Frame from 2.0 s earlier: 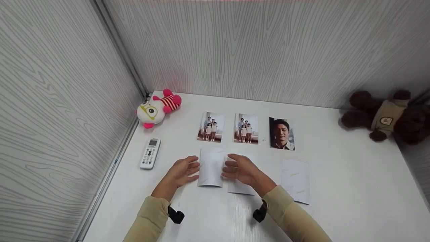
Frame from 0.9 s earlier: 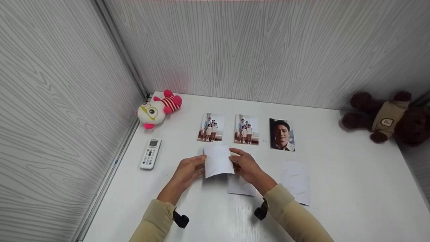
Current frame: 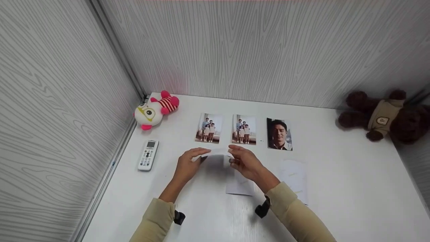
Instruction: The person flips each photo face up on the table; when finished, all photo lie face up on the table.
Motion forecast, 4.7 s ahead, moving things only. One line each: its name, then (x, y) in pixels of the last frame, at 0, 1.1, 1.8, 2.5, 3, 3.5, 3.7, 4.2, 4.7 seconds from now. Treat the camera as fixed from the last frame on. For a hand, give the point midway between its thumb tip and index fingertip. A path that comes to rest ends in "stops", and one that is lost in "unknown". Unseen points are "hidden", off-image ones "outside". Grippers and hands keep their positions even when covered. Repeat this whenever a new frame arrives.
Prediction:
photo of man in dark sweater: (217, 153) (218, 157) (218, 148) (216, 153) (216, 148) (211, 150) (208, 150) (203, 158) (206, 161)
left hand: (205, 150) (207, 150) (207, 150) (200, 147) (199, 145) (196, 142) (193, 138) (195, 142) (196, 148)
right hand: (227, 145) (221, 145) (226, 141) (227, 144) (225, 146) (225, 150) (220, 156) (215, 158) (215, 159)

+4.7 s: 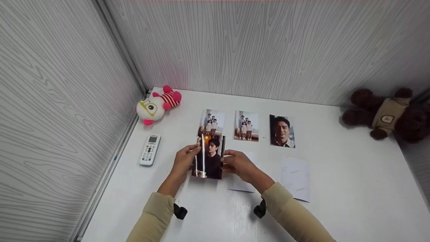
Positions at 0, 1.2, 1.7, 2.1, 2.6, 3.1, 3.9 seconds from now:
photo of golden dog: (242, 173) (242, 173) (242, 173) (242, 173) (242, 173) (242, 173) (251, 171)
left hand: (198, 144) (191, 153) (190, 153) (191, 143) (221, 152) (225, 157) (233, 159)
right hand: (218, 155) (217, 154) (220, 153) (245, 144) (265, 152) (262, 155) (261, 156)

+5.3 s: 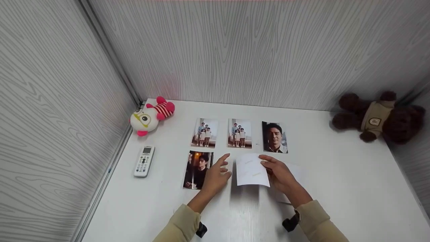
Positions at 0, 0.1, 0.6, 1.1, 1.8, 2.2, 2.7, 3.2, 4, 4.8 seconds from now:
photo of golden dog: (252, 169) (252, 170) (247, 160) (244, 154) (245, 168) (248, 165) (248, 160) (247, 166) (243, 154) (242, 158)
left hand: (228, 160) (230, 160) (234, 159) (230, 155) (231, 157) (235, 161) (234, 160) (232, 159) (231, 153) (229, 151)

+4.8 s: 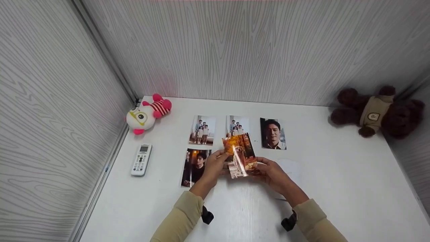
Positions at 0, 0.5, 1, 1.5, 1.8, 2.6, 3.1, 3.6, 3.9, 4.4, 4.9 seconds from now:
photo of golden dog: (240, 156) (241, 166) (237, 169) stops
left hand: (227, 149) (229, 158) (226, 159) (222, 158) (220, 157) (257, 152) (269, 159) (270, 163) stops
right hand: (249, 158) (249, 159) (248, 162) (250, 162) (251, 161) (294, 151) (311, 162) (303, 162) (302, 163) (299, 164) (296, 157)

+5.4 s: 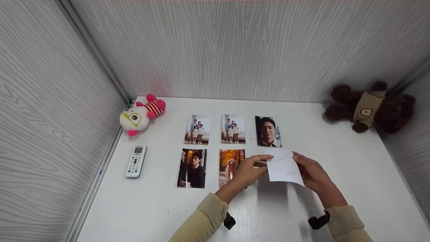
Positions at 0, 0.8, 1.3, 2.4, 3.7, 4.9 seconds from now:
close-up portrait photo of man: (284, 166) (278, 158) (275, 166) (276, 159) (272, 152) (276, 166)
left hand: (269, 160) (261, 154) (260, 157) (258, 157) (257, 150) (258, 158)
right hand: (290, 151) (285, 154) (282, 154) (288, 148) (284, 154) (284, 159)

